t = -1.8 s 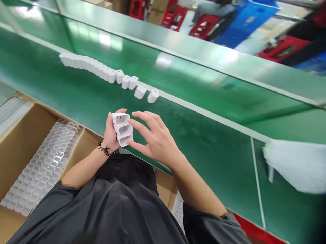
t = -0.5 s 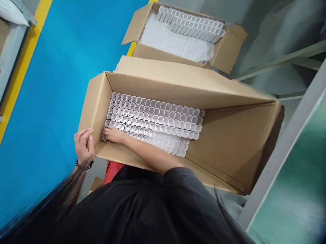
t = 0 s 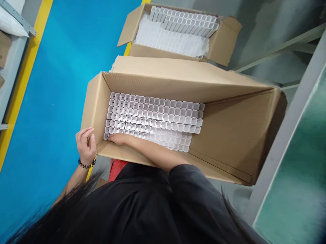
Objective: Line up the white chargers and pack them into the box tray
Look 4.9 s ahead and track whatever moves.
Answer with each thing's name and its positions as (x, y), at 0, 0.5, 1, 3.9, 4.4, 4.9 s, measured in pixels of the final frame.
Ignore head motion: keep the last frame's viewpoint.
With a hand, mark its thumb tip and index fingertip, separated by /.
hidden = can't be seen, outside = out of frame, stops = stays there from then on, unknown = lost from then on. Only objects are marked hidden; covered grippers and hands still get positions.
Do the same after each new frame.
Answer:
left hand: (93, 135)/(94, 129) (142, 139)/(149, 130) outside outside unknown
right hand: (114, 141)/(109, 142) (210, 168)/(200, 155) outside/(190, 241) outside outside outside

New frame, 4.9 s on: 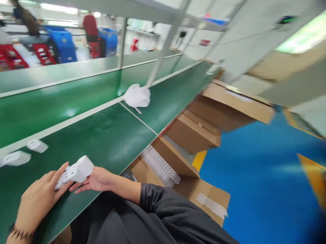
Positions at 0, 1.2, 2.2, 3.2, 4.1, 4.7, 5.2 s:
white charger shell: hidden (33, 188) (31, 191) (30, 191) (27, 189) hidden hidden
white charger shell: (67, 176) hidden hidden hidden hidden (58, 176) (57, 177)
white charger shell: (74, 172) (66, 169) stops
white charger shell: (83, 168) (75, 160) (75, 164) stops
white charger shell: hidden (81, 141) (82, 156) (83, 158) (82, 165) stops
right hand: (82, 170)/(71, 176) (78, 143)/(76, 143) (86, 161)/(75, 155) (87, 160)/(73, 156) (88, 166)/(66, 162) (87, 166)/(71, 162) (87, 166)/(70, 161)

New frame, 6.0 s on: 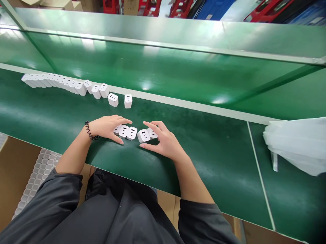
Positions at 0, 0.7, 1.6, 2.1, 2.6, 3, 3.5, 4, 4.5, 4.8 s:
white charger shell: (117, 129) (121, 130) (134, 129) (134, 134) (130, 133) (130, 133) (130, 132) (124, 132) (123, 128) (123, 128)
white charger shell: (124, 131) (130, 131) (143, 130) (143, 132) (140, 131) (139, 132) (139, 133) (131, 132) stops
white charger shell: (132, 133) (138, 134) (151, 133) (151, 136) (148, 135) (147, 135) (148, 135) (139, 133) stops
white charger shell: (144, 136) (146, 137) (160, 136) (159, 140) (156, 140) (156, 140) (156, 139) (147, 136) stops
white charger shell: (152, 133) (155, 138) (169, 139) (169, 143) (165, 142) (165, 143) (165, 143) hidden hidden hidden
left hand: (123, 143)/(131, 124) (125, 142)/(133, 121) (129, 140)/(138, 123) (129, 138)/(135, 128) (137, 141)/(141, 124) (138, 139)/(139, 127) (137, 139)/(140, 126) (135, 140)/(136, 125) (125, 139)/(131, 121) (124, 139)/(131, 122)
right hand: (140, 143)/(143, 125) (144, 146)/(142, 129) (157, 146)/(155, 132) (157, 148)/(153, 133) (157, 148)/(153, 130) (157, 148)/(152, 134) (154, 149)/(152, 129) (141, 142)/(140, 125) (140, 144)/(137, 126) (146, 142)/(139, 126)

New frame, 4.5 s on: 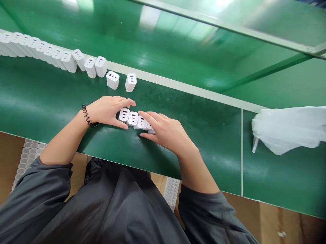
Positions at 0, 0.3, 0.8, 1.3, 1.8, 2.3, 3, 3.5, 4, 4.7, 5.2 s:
white charger shell: (124, 115) (124, 115) (123, 116) (120, 101) (147, 88) (136, 85) stops
white charger shell: (133, 119) (133, 119) (132, 118) (130, 118) (130, 118) (130, 118) (139, 123) (139, 126) stops
white charger shell: (142, 122) (142, 122) (141, 121) (148, 108) (155, 91) (144, 87) stops
white charger shell: (150, 126) (150, 124) (154, 118) (158, 112) (162, 95) (153, 91) stops
white charger shell: hidden hidden hidden (165, 130) (165, 130) (165, 130) (147, 125) (148, 128) (149, 129) (147, 127) (149, 118)
left hand: (128, 127)/(133, 107) (127, 128)/(134, 108) (124, 127)/(131, 111) (122, 112)/(125, 100) (146, 95)/(151, 84) (139, 87)/(141, 65) (142, 132)/(153, 112) (143, 135)/(153, 114) (146, 135)/(157, 114) (149, 138)/(157, 114) (150, 112)/(148, 111)
right hand: (143, 132)/(141, 113) (150, 130)/(143, 112) (136, 128)/(140, 116) (142, 116)/(148, 106) (150, 98)/(157, 89) (156, 90)/(158, 71) (144, 132)/(144, 117) (146, 133)/(148, 120) (146, 133)/(149, 120) (147, 136)/(152, 118) (150, 129)/(161, 117)

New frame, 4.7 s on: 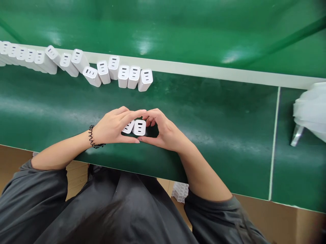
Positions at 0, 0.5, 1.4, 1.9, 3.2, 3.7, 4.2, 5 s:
white charger shell: (128, 127) (129, 127) (135, 138) (132, 141) hidden hidden hidden hidden
white charger shell: (140, 127) (139, 118) (139, 126) (134, 128) hidden hidden hidden hidden
left hand: (140, 141)/(146, 113) (135, 113)/(138, 109) (134, 122)/(137, 107) (133, 136)/(134, 131) (71, 162)/(68, 163) (70, 163)/(67, 164) (66, 161)/(63, 163) (27, 158)/(29, 149)
right hand: (139, 138)/(141, 118) (139, 132)/(147, 119) (142, 134)/(140, 134) (155, 117)/(150, 118) unknown

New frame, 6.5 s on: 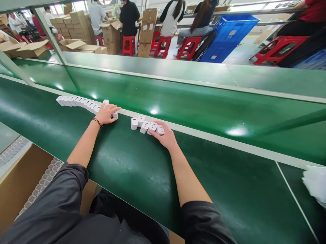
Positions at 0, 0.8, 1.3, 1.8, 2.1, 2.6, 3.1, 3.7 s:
white charger shell: (105, 103) (115, 100) (119, 118) stops
white charger shell: (111, 118) (111, 118) hidden hidden hidden hidden (100, 112) (98, 114)
left hand: (116, 118)/(120, 109) (116, 101)/(113, 97) (117, 125)/(119, 111) (115, 121)/(114, 111) (113, 114)/(114, 111) (106, 106)/(108, 106) (102, 107)/(104, 108) (92, 116)/(95, 108)

